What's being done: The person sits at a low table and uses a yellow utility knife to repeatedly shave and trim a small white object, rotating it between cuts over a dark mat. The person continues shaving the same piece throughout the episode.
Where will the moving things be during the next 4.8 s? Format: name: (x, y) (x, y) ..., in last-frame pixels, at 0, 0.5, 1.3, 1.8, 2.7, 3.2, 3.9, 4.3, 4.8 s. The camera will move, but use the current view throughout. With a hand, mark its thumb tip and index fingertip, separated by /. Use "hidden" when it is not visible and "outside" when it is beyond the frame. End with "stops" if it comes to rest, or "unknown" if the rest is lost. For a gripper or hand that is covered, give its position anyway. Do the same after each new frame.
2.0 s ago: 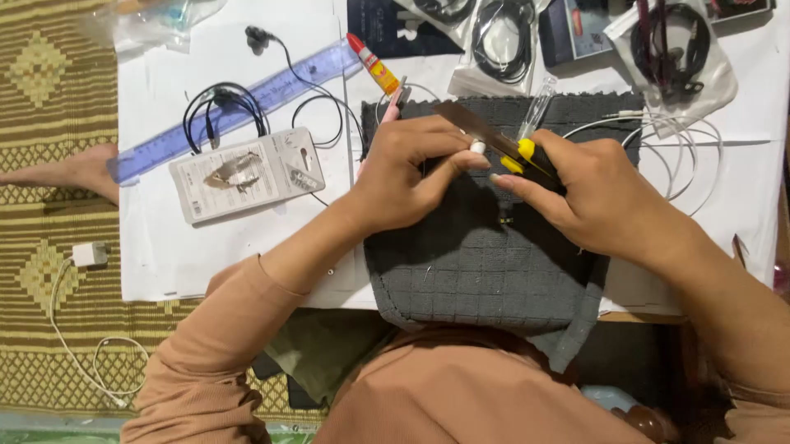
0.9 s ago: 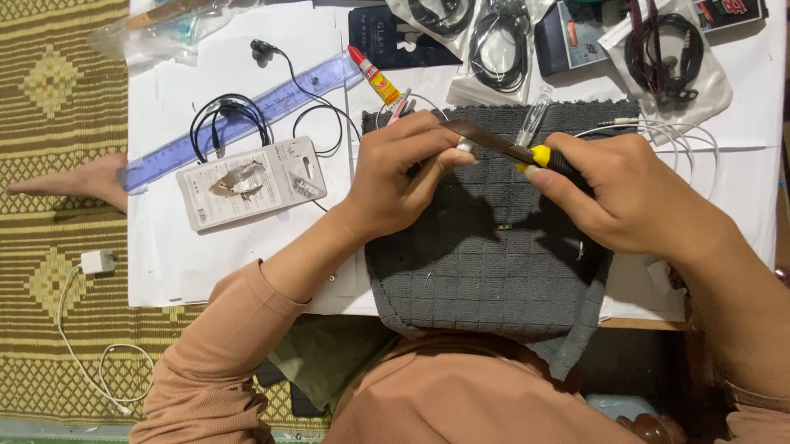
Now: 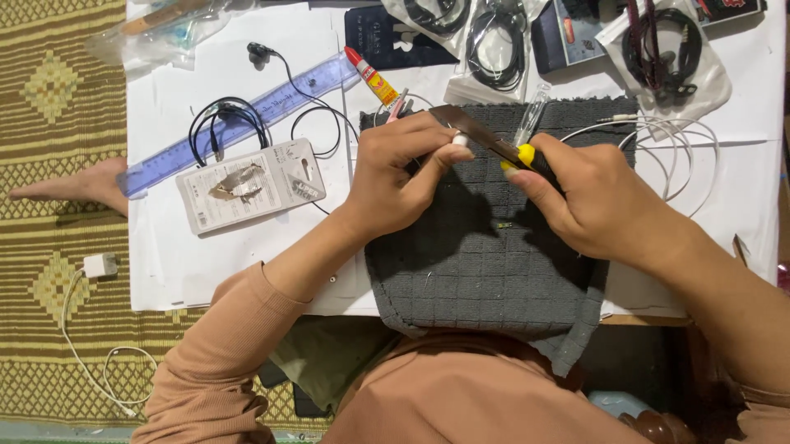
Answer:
yellow and black utility knife: (520, 158) (516, 156) (512, 158) (511, 167) (519, 154) (516, 158) (516, 152) (506, 160) (505, 165)
small white wired earbud: (460, 141) (465, 146) (468, 150) (471, 152) (451, 120) (454, 130) (459, 129) (454, 125) (461, 132)
left hand: (460, 151)/(468, 150) (468, 157)/(469, 165) (469, 162)/(473, 166) (472, 166)/(466, 171) (452, 130)/(454, 144) (458, 141)/(458, 145) (462, 136)/(456, 140) (462, 134)/(444, 142) (464, 136)/(453, 160)
right hand: (514, 175)/(531, 181) (511, 175)/(519, 171) (509, 174)/(516, 196) (514, 174)/(524, 216) (518, 171)/(523, 179) (510, 174)/(513, 182) (514, 171)/(521, 175) (508, 184)/(499, 162) (504, 193)/(506, 180)

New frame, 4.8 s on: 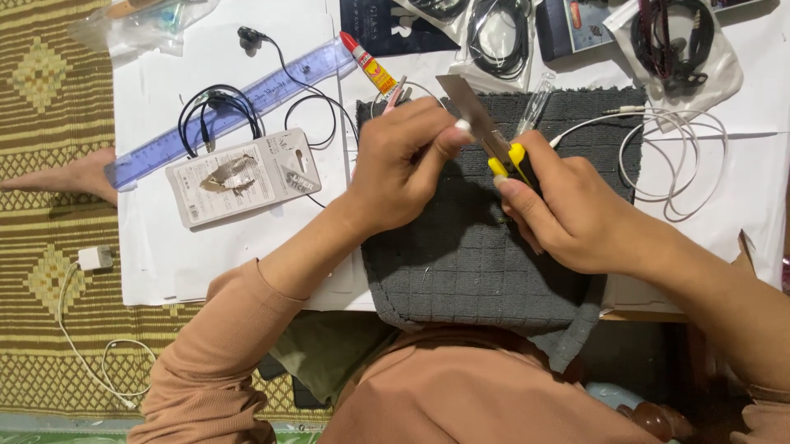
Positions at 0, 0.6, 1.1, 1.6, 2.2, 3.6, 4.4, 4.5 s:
yellow and black utility knife: (507, 159) (509, 157) (505, 153) (501, 152) (504, 159) (512, 168) (508, 177) (509, 177)
small white wired earbud: (463, 126) (460, 120) (456, 116) (461, 117) (456, 121) (439, 112) stops
left hand: (466, 129)/(454, 154) (465, 125)/(452, 146) (461, 121)/(450, 143) (462, 121)/(456, 144) (459, 126)/(451, 152) (427, 110)/(444, 135) (428, 110)/(449, 129) (432, 111)/(442, 139)
right hand: (505, 188)/(508, 174) (506, 180)/(513, 187) (511, 167)/(498, 188) (509, 185)/(489, 185) (510, 183)/(492, 194) (518, 185)/(495, 194) (513, 197)/(496, 205) (513, 198)/(499, 204)

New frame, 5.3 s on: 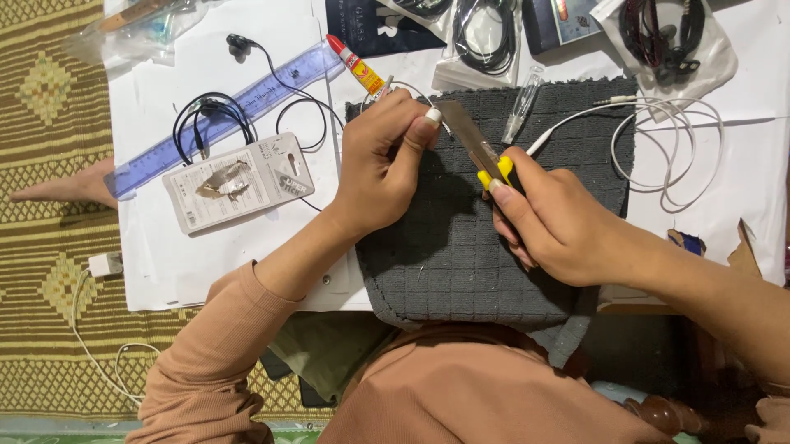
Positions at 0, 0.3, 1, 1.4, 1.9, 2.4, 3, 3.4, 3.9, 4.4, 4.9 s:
small white wired earbud: (433, 115) (434, 113) (453, 127) (450, 122) (428, 104) (411, 93) (423, 102) (427, 108) (429, 112) (434, 113) (462, 135)
left hand: (435, 120)/(429, 146) (436, 119)/(427, 151) (452, 133)/(442, 161) (452, 127)/(447, 152) (426, 106)/(432, 141) (402, 95)/(421, 131) (413, 104)/(428, 133) (426, 110)/(422, 152) (431, 115)/(423, 156) (435, 118)/(427, 158) (460, 142)/(449, 171)
right hand: (495, 191)/(494, 200) (492, 193)/(490, 198) (494, 188)/(488, 180) (494, 190)/(503, 157) (499, 190)/(493, 196) (505, 195)/(495, 196) (496, 194)/(493, 197) (500, 194)/(498, 195) (496, 191)/(491, 196) (491, 190)/(490, 191) (494, 180)/(496, 181)

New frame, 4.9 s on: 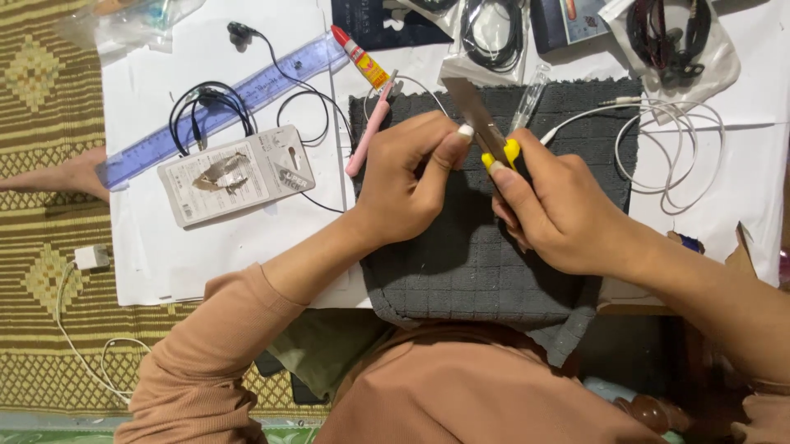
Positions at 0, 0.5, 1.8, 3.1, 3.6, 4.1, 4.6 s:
yellow and black utility knife: (500, 157) (499, 147) (559, 139) (518, 178) (518, 178) (508, 169) (508, 171)
small white wired earbud: (465, 131) (456, 127) (494, 173) (458, 134) (456, 131) (458, 130) (459, 117)
left hand: (464, 138)/(451, 167) (455, 130)/(449, 158) (494, 180)/(480, 167) (472, 154)/(473, 134) (471, 150)/(476, 124) (467, 146)/(471, 146) (455, 128)/(471, 126)
right hand: (496, 177)/(498, 178) (497, 170)/(486, 156) (505, 170)/(508, 159) (507, 178)/(497, 199) (503, 175)/(499, 203) (504, 179)/(499, 189) (498, 175)/(492, 195)

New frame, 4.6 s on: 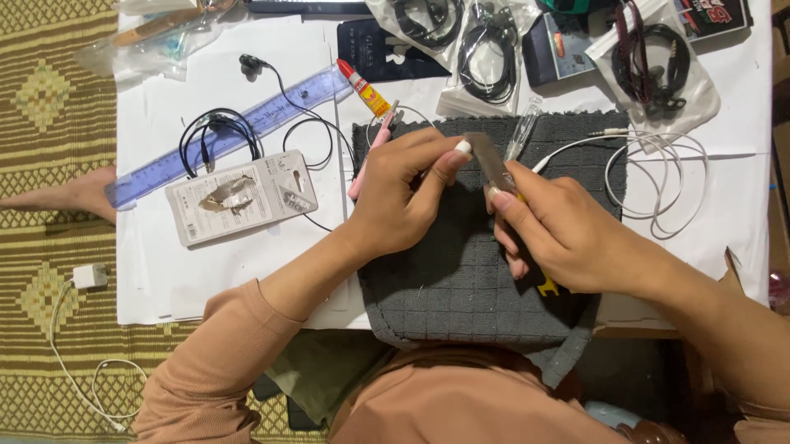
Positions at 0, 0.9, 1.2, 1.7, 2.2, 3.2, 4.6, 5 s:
yellow and black utility knife: (509, 197) (511, 201) (509, 197) (496, 189) (495, 186) (495, 180) (498, 179) (505, 170)
small white wired earbud: (463, 147) (471, 168) (470, 158) (449, 142) (453, 146) (460, 150) (464, 155) (459, 144)
left hand: (459, 157)/(474, 155) (465, 180)/(471, 186) (462, 171)/(464, 182) (448, 152)/(451, 171) (451, 154)/(448, 178) (454, 158)/(451, 171) (462, 166)/(462, 179) (460, 155)/(463, 172)
right hand: (499, 200)/(493, 219) (494, 197)/(499, 224) (493, 199)/(487, 209) (495, 212)/(463, 159) (495, 207)/(465, 148) (489, 197)/(476, 176) (496, 195)/(477, 153) (498, 189)/(476, 159)

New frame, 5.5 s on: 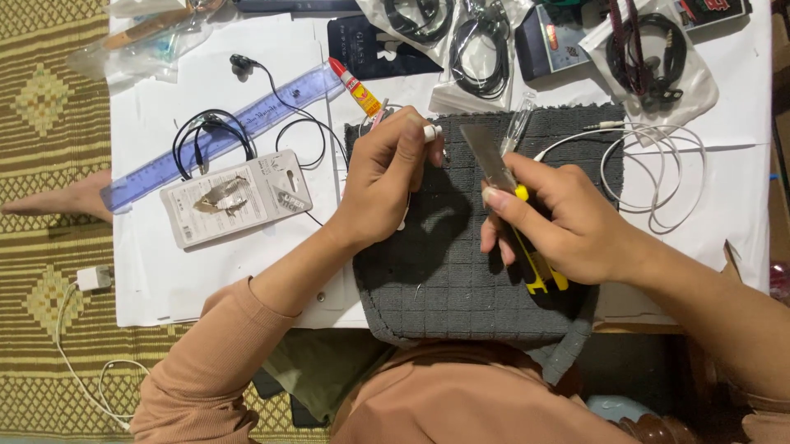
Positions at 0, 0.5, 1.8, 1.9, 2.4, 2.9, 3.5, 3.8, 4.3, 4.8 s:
yellow and black utility knife: (510, 197) (501, 206) (503, 209) (502, 209) (502, 202) (498, 188) (549, 152) (539, 178) stops
small white wired earbud: (431, 132) (442, 142) (449, 151) (449, 152) (464, 164) (466, 159) (459, 151) (463, 170) stops
left hand: (416, 127)/(437, 157) (429, 132)/(447, 154) (454, 162)/(440, 193) (456, 156)/(442, 198) (472, 173)/(447, 210) (473, 162)/(450, 200) (466, 167)/(457, 171) (466, 183)/(458, 172) (470, 187)/(462, 176) (466, 182)/(459, 181)
right hand: (496, 201)/(488, 208) (488, 209)/(487, 231) (487, 202)/(498, 234) (488, 194)/(495, 238) (486, 184)/(493, 232) (485, 190)/(497, 228) (523, 170)/(527, 140) (528, 180)/(537, 206) (525, 182)/(528, 185) (523, 180)/(537, 188)

